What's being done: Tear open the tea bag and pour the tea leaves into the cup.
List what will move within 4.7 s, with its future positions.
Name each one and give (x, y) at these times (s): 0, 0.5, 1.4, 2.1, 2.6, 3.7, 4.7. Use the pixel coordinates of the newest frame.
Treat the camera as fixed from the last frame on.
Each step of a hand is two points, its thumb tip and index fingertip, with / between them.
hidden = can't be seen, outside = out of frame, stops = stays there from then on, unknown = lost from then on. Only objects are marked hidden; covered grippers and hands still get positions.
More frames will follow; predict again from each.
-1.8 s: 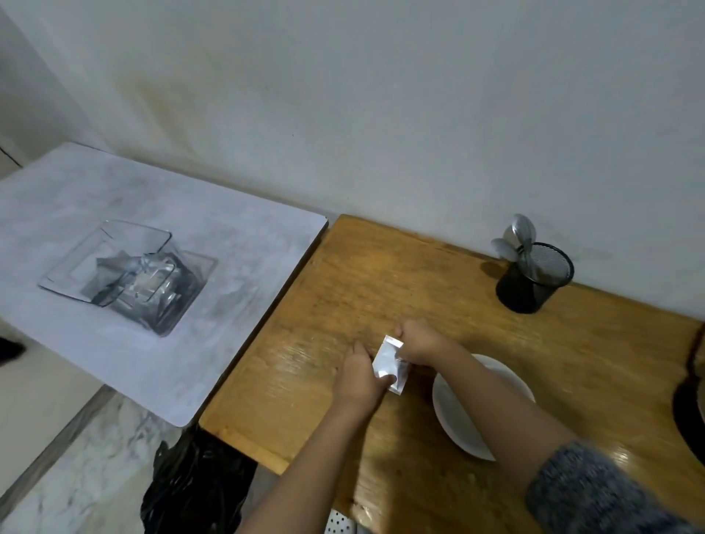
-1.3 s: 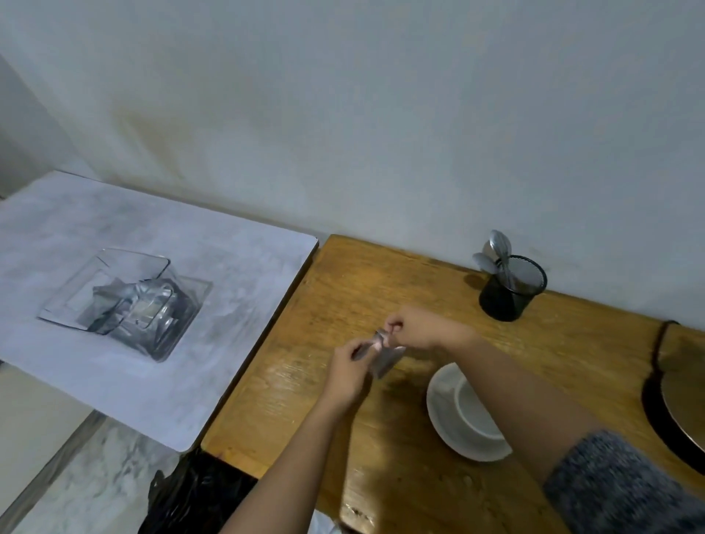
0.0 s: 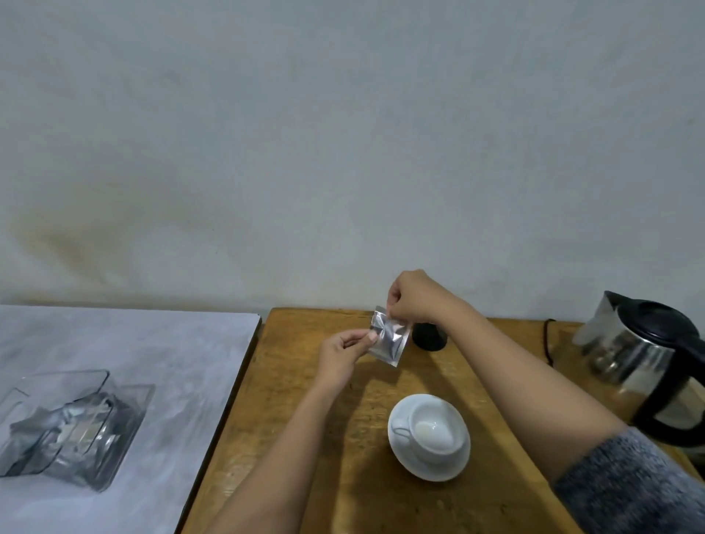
silver foil tea sachet: (389, 337) (395, 341) (372, 353) (356, 347) (355, 347) (289, 336) (314, 366)
narrow silver foil strip: hidden hidden hidden hidden hidden (350, 360) (322, 448)
left hand: (373, 338)/(373, 333) (382, 340)/(380, 334) (364, 331)/(371, 336) (351, 326)/(354, 325) (350, 326)/(355, 327) (278, 316)/(281, 316) (302, 347)/(304, 345)
right hand: (399, 310)/(392, 317) (401, 312)/(395, 318) (381, 322)/(370, 332) (364, 320)/(355, 326) (360, 323)/(355, 328) (351, 359)/(348, 365) (330, 380)/(331, 363)

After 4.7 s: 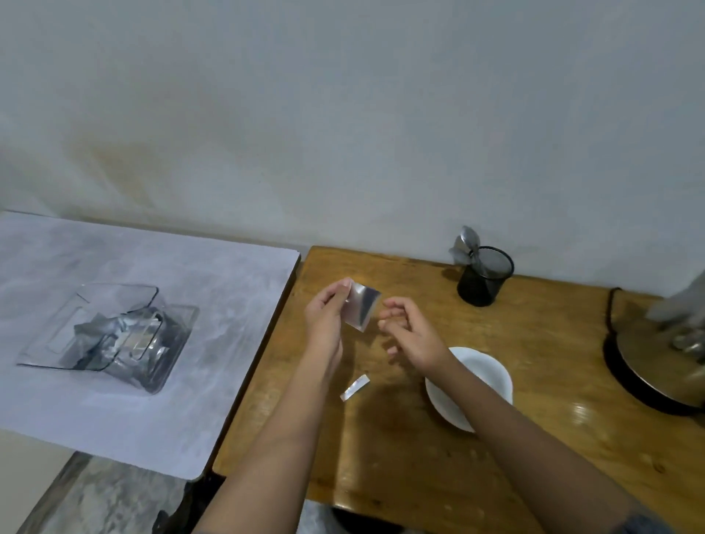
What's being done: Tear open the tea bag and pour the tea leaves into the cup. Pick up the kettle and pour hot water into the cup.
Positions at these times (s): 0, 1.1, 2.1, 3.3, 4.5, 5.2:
silver foil tea sachet: (360, 305) (508, 368) (479, 369) (392, 355) (357, 406) (357, 406)
steel electric kettle with black handle: (666, 352) (666, 352) (666, 352) (666, 352) (666, 352) outside
left hand: (349, 285)/(352, 283) (504, 358)/(513, 345) (468, 365)/(467, 370) (379, 348)/(380, 338) (426, 364)/(434, 367) (451, 364)/(458, 374)
right hand: (376, 321)/(378, 304) (530, 360)/(521, 354) (504, 368)/(497, 376) (401, 351)/(411, 354) (586, 340)/(585, 339) outside

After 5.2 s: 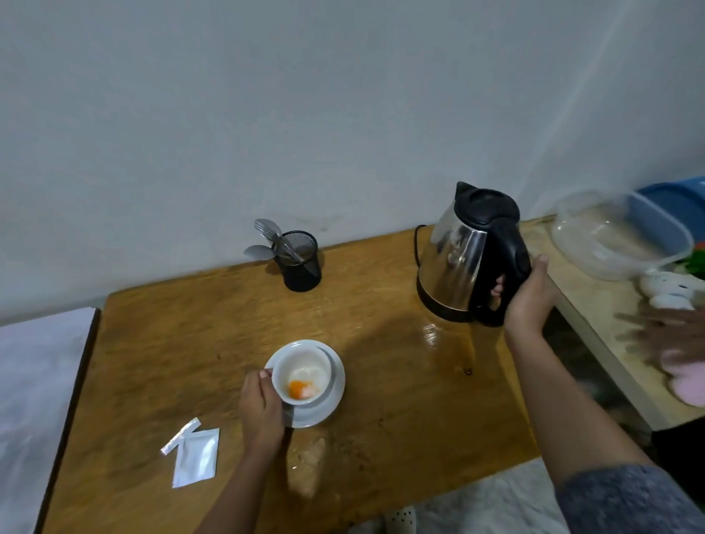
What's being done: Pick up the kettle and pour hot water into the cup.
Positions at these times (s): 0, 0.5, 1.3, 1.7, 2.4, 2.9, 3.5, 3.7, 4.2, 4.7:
steel electric kettle with black handle: (469, 257) (464, 252) (371, 333) (376, 343) (378, 332) stops
right hand: (545, 256)/(508, 269) (535, 237)/(506, 258) (377, 245)/(420, 288) (337, 269)/(387, 289) (326, 271)/(370, 283) (325, 273)/(369, 286) (317, 274)/(362, 286) stops

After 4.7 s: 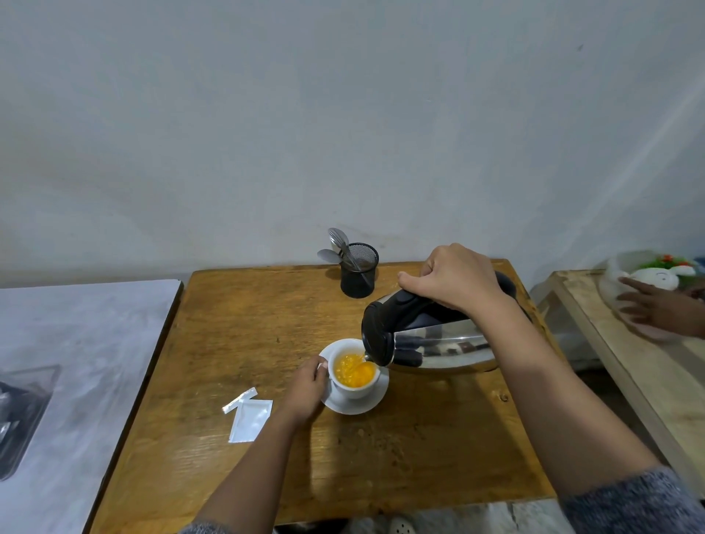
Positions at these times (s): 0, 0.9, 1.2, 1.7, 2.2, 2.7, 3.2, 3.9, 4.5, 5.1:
steel electric kettle with black handle: (441, 330) (442, 333) (441, 331) (445, 335) (453, 343) (497, 295) (517, 291) (519, 290) (519, 294) (512, 293)
right hand: (398, 272)/(435, 289) (400, 279)/(440, 291) (395, 278)/(435, 295) (411, 276)/(448, 296) (506, 274)/(508, 302) (585, 291)/(570, 305) (601, 297)/(576, 313) (611, 293)/(592, 306) (611, 301)/(597, 313) (602, 301)/(582, 309)

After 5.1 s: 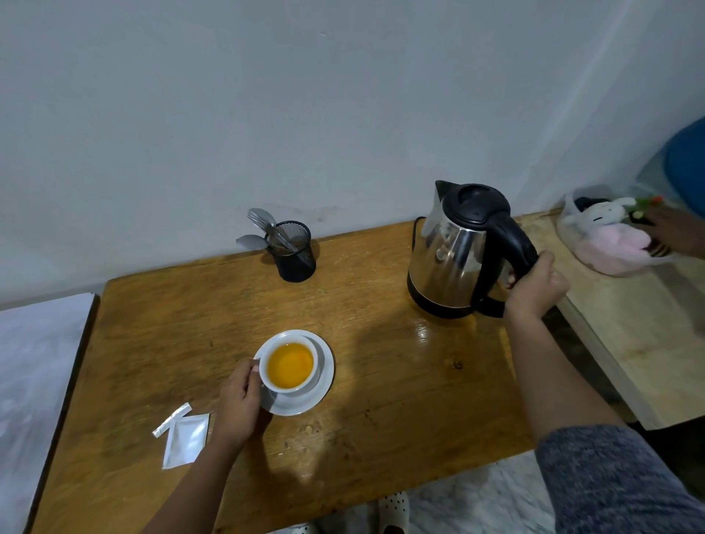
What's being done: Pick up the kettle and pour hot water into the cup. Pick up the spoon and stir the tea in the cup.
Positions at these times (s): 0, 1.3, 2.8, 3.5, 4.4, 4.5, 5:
metal spoon: (268, 248) (271, 245) (280, 302) (274, 354) (290, 365) (284, 367) (278, 346)
right hand: (544, 254)/(524, 267) (286, 242)/(280, 248) (297, 287)/(293, 285) (274, 353)/(275, 352) (280, 359)/(283, 361) (276, 356)/(282, 359) (269, 336)/(276, 339)

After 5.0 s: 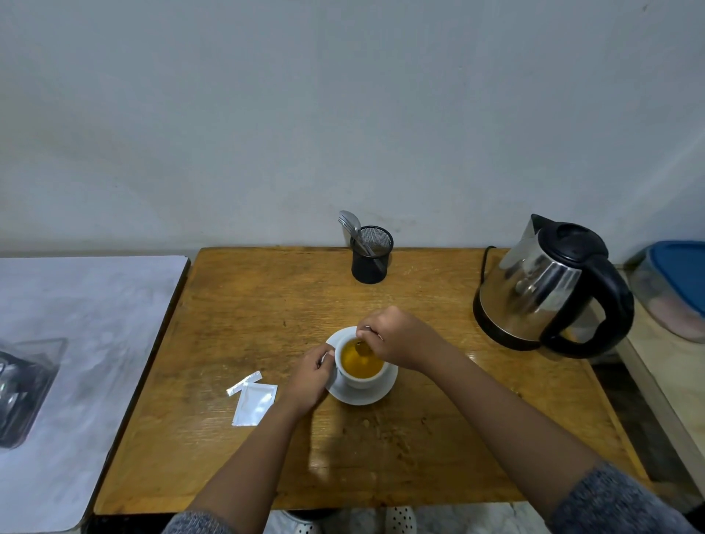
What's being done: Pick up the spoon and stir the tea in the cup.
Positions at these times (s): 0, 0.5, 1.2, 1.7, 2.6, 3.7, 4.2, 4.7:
metal spoon: (365, 336) (360, 350) (360, 355) (370, 349) (372, 353) (375, 337) (389, 326) (440, 342)
right hand: (359, 325)/(360, 329) (356, 336)/(362, 346) (357, 338)/(372, 356) (367, 335)/(372, 348) (364, 338)/(366, 345) (373, 330)/(370, 332) (406, 302)/(397, 311) (466, 355)/(461, 352)

